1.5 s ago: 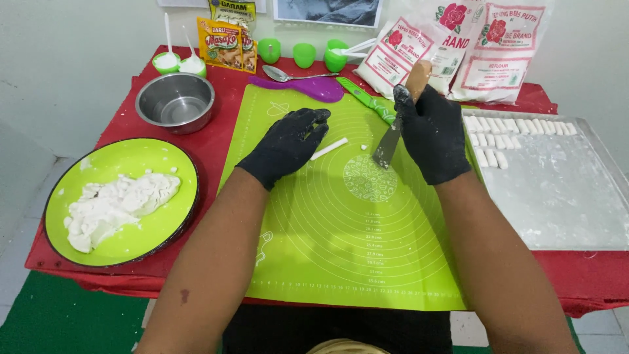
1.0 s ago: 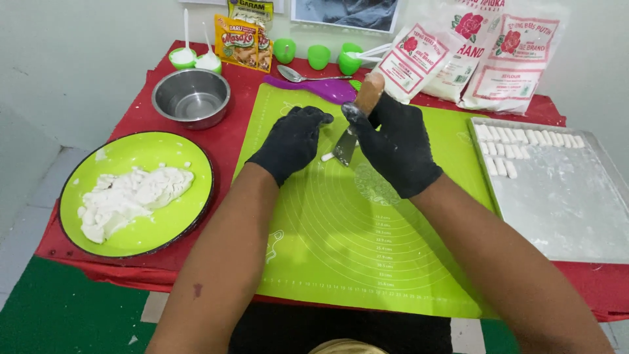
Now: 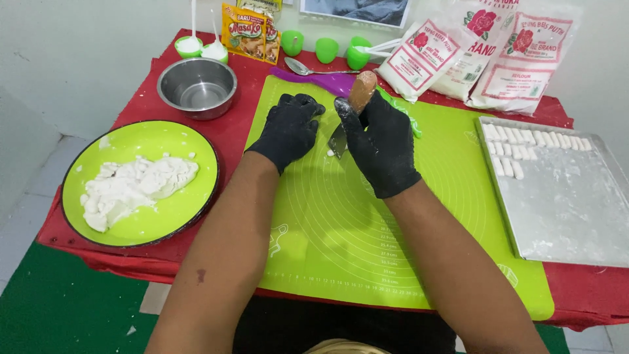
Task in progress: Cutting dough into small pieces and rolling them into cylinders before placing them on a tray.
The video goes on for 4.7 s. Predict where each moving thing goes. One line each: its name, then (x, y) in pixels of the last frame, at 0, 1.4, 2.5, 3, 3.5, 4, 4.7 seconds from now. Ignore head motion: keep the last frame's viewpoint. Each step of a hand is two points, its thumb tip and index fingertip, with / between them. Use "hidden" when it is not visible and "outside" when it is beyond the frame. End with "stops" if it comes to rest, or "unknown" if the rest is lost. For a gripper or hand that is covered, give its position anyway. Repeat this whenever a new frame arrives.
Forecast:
metal scraper with wooden handle: (351, 115) (345, 119) (381, 116) (430, 107) (412, 107) (407, 115) (403, 116)
small white dough scrap: (330, 153) (330, 153) (354, 152) (362, 145) (362, 145) (362, 145) (353, 158)
right hand: (340, 103)/(352, 118) (330, 104)/(347, 123) (376, 111)/(380, 110) (430, 89)/(431, 96) (411, 94)/(413, 94) (402, 103)/(402, 105) (396, 113)/(396, 112)

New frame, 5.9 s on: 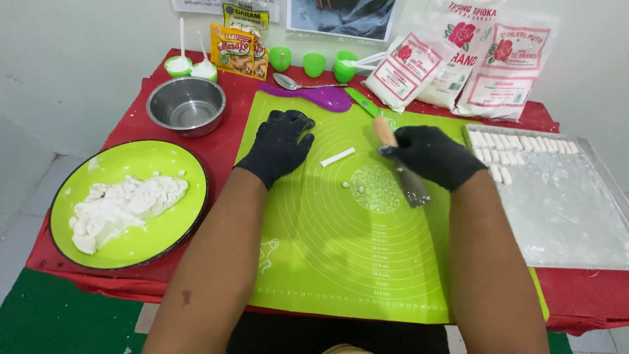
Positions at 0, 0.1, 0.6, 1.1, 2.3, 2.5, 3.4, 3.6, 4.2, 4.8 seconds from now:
metal scraper with wooden handle: (400, 162) (397, 167) (377, 158) (377, 158) (377, 158) (377, 158) (401, 168) (398, 156) (407, 131) (404, 127)
left hand: (310, 135)/(310, 124) (311, 135)/(311, 125) (311, 136)/(310, 126) (312, 134)/(311, 123) (322, 131)/(319, 120) (310, 133)/(309, 122) (322, 149)/(318, 127) stops
right hand: (384, 150)/(395, 151) (379, 155)/(391, 154) (358, 185)/(353, 163) (335, 188)/(335, 176) (117, 160)/(111, 144) (137, 127)/(126, 112) (378, 159)/(388, 142) (388, 136)/(398, 135) (411, 100)/(413, 114) (412, 97)/(415, 104)

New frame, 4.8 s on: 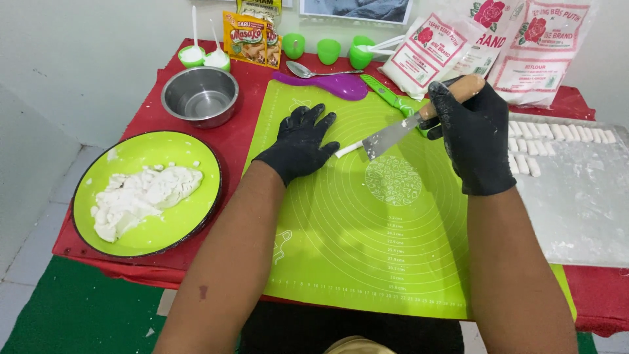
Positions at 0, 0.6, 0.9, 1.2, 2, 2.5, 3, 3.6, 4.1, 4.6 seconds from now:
metal scraper with wooden handle: (421, 117) (410, 113) (376, 112) (369, 116) (367, 120) (359, 118) stops
right hand: (430, 84)/(434, 91) (426, 80)/(431, 89) (380, 86)/(395, 93) (372, 87)/(388, 94) (371, 91)/(385, 93) (351, 96)/(367, 101) (343, 94)/(358, 100) (346, 95)/(360, 101) stops

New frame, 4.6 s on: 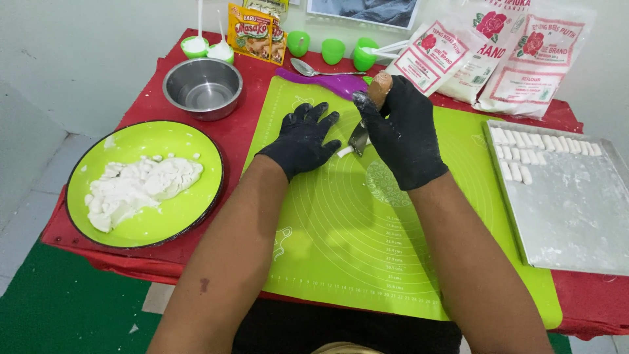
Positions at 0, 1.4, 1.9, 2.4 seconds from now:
right hand: (360, 93)/(373, 103) (365, 89)/(379, 99) (370, 87)/(383, 93) (363, 93)/(376, 96)

